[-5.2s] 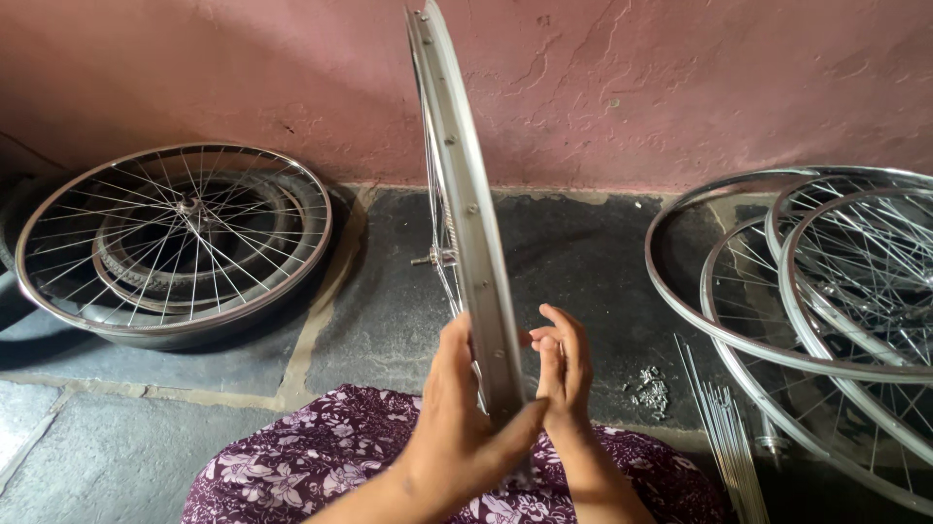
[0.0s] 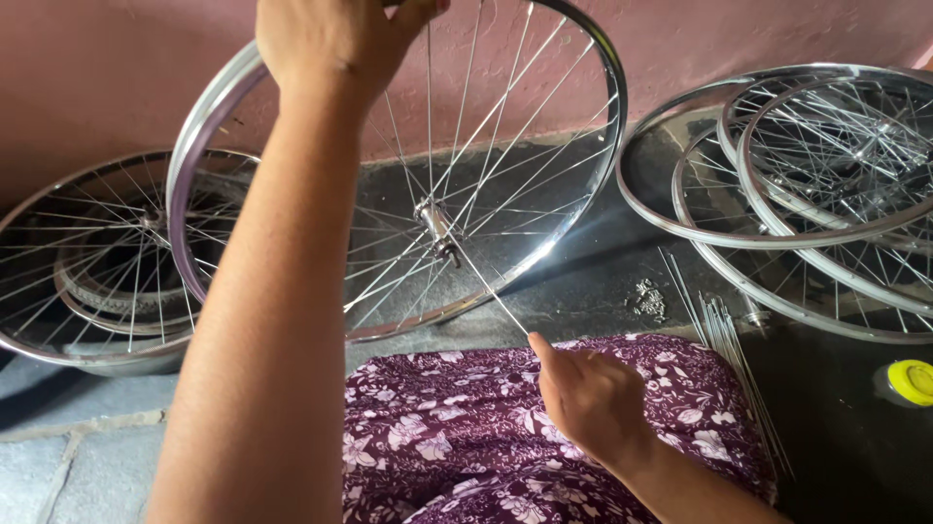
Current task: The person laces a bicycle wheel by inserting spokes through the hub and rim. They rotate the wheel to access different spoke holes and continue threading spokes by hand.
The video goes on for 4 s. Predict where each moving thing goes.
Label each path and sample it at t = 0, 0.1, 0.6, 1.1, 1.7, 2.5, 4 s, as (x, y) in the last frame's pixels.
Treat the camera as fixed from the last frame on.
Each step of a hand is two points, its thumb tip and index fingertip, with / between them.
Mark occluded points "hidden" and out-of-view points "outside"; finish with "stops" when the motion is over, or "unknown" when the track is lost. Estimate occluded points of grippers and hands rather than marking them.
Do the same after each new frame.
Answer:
thin metal spoke: (490, 288) (483, 278) (473, 262) (470, 263) (465, 257) hidden hidden
right hand: (543, 358)/(534, 334) (536, 351)/(527, 323) (514, 323)/(507, 300) (512, 322)/(504, 300) (502, 307)/(494, 284) (754, 380)/(753, 368) (512, 336)/(506, 308)

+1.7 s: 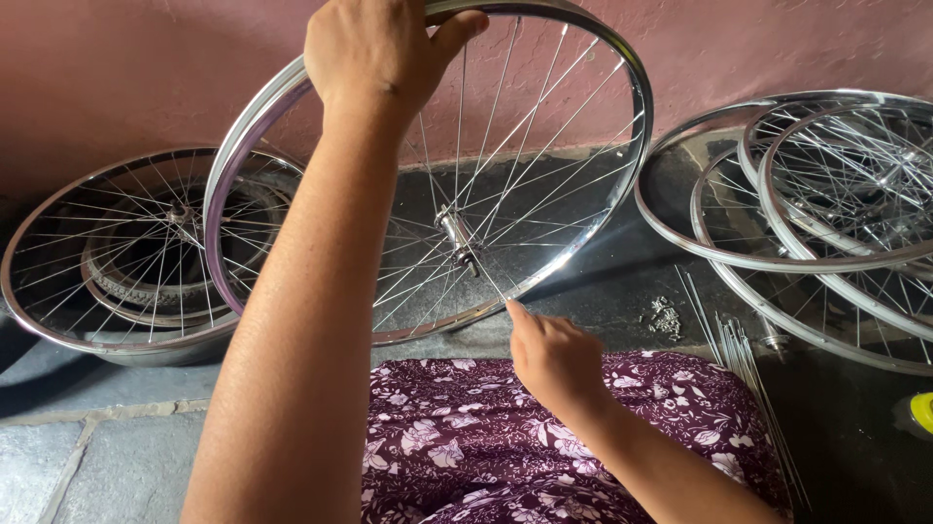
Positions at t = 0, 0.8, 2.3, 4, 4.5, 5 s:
partly laced silver bicycle wheel: (434, 192) hidden (418, 196) (457, 180) (552, 173) (493, 188)
right hand: (516, 319)/(510, 296) (767, 405)/(765, 394) (526, 348)/(520, 320) (799, 432)/(811, 422) (795, 457)/(799, 454) (871, 422)/(862, 413)

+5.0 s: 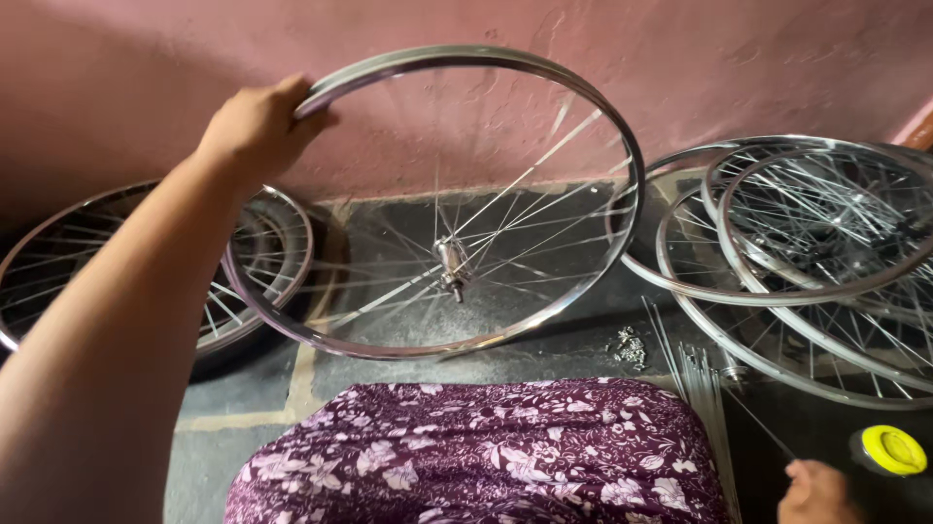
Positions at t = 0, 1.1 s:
partly laced silver bicycle wheel: (440, 218) (417, 226)
thin metal spoke: (755, 419) (485, 316)
left hand: (335, 120)/(313, 110) (365, 100)/(334, 93)
right hand: (808, 448)/(802, 440) (528, 374)/(540, 373)

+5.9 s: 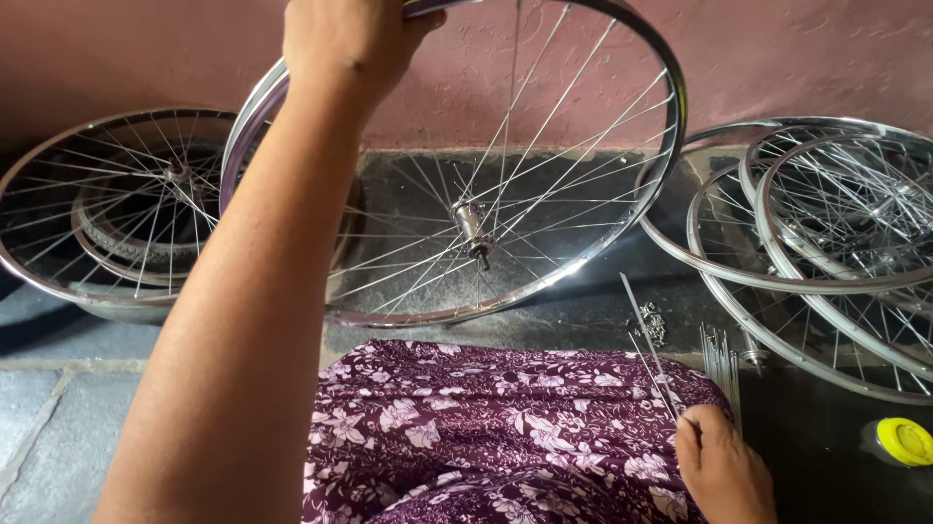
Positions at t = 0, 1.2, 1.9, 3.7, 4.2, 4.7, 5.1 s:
thin metal spoke: (649, 342) (490, 264) (488, 259) hidden hidden hidden hidden
thin metal spoke: (656, 384) (656, 384) (656, 384) (537, 350) (507, 324) (497, 311) (497, 311)
right hand: (678, 420)/(687, 412) (512, 315)/(510, 294) (516, 307)/(511, 288) (596, 467)/(587, 459) (540, 415)/(540, 415) (515, 360)/(513, 360) (516, 365)/(516, 367)

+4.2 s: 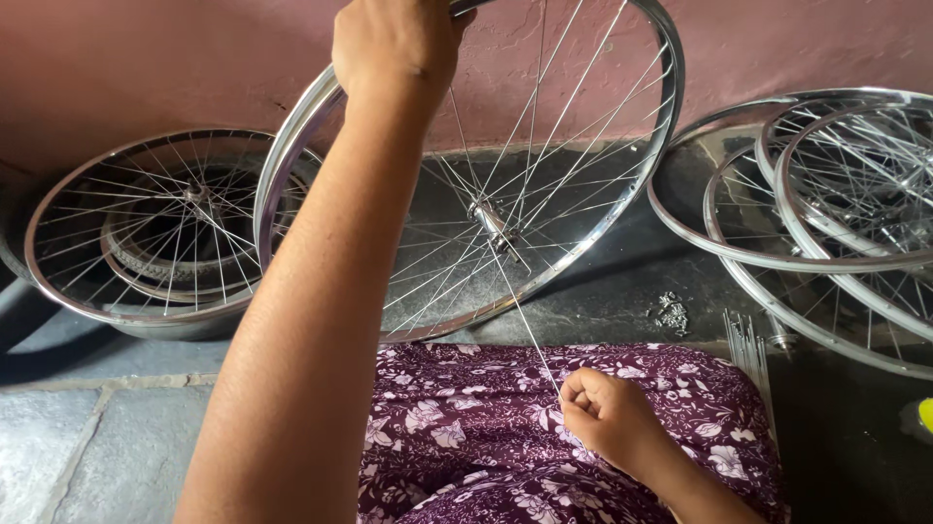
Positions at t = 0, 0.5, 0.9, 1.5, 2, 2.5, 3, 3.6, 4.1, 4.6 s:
partly laced silver bicycle wheel: (471, 175) (476, 178) (478, 178) (482, 178) (485, 178) (485, 176) (491, 174) (503, 174) (600, 161) (575, 175)
thin metal spoke: (528, 323) (518, 312) (518, 312) (521, 312) (522, 313) (519, 298) (493, 214) hidden hidden hidden
left hand: (465, 13)/(438, 12) (477, 12)/outside (470, 12)/(464, 1) (478, 13)/(467, 0) (480, 9)/(473, 0) (473, 11)/(466, 3) (494, 10)/outside (539, 19)/outside (474, 92)/(436, 89) (429, 87)/(389, 103)
right hand: (565, 410)/(566, 410) (538, 357)/(536, 358) (539, 363)/(539, 364) (542, 362)/(540, 364) (546, 364)/(544, 365) (536, 327)/(534, 325) (502, 306)/(543, 260) (706, 352)/(726, 318) (764, 482)/(788, 475) (765, 479)/(784, 481)

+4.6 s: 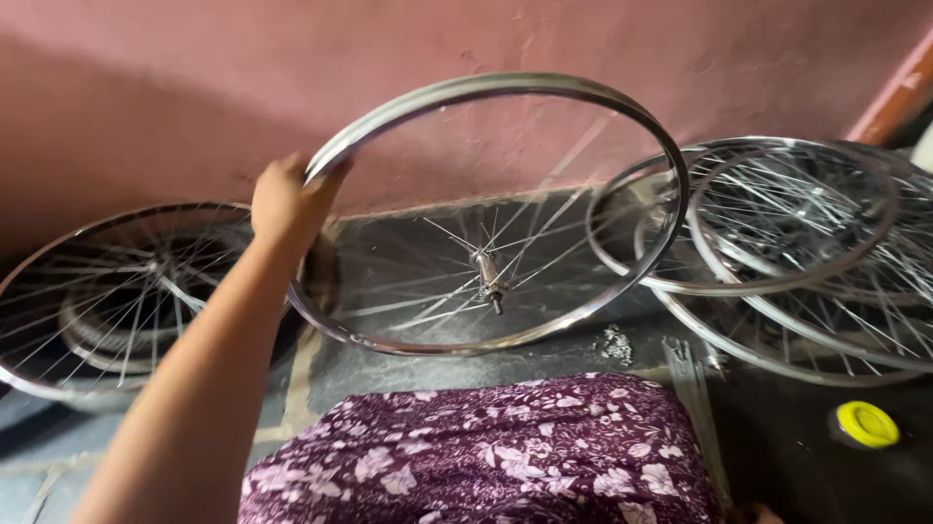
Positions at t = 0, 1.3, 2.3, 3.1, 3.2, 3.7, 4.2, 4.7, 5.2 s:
partly laced silver bicycle wheel: (488, 226) hidden (414, 239) (411, 239) (412, 239) (413, 238) (414, 237) (416, 235) (425, 231)
thin metal spoke: hidden (663, 422) (490, 391) (460, 349) (460, 346) (457, 329) (412, 267) hidden hidden
right hand: (715, 499)/(734, 499) (691, 416)/(698, 410) (520, 460)/(520, 474) (477, 382)/(468, 387) (476, 381)/(467, 385) (470, 356)/(464, 354) (444, 369)/(463, 333) (562, 344)/(570, 308) (715, 491)/(722, 480)

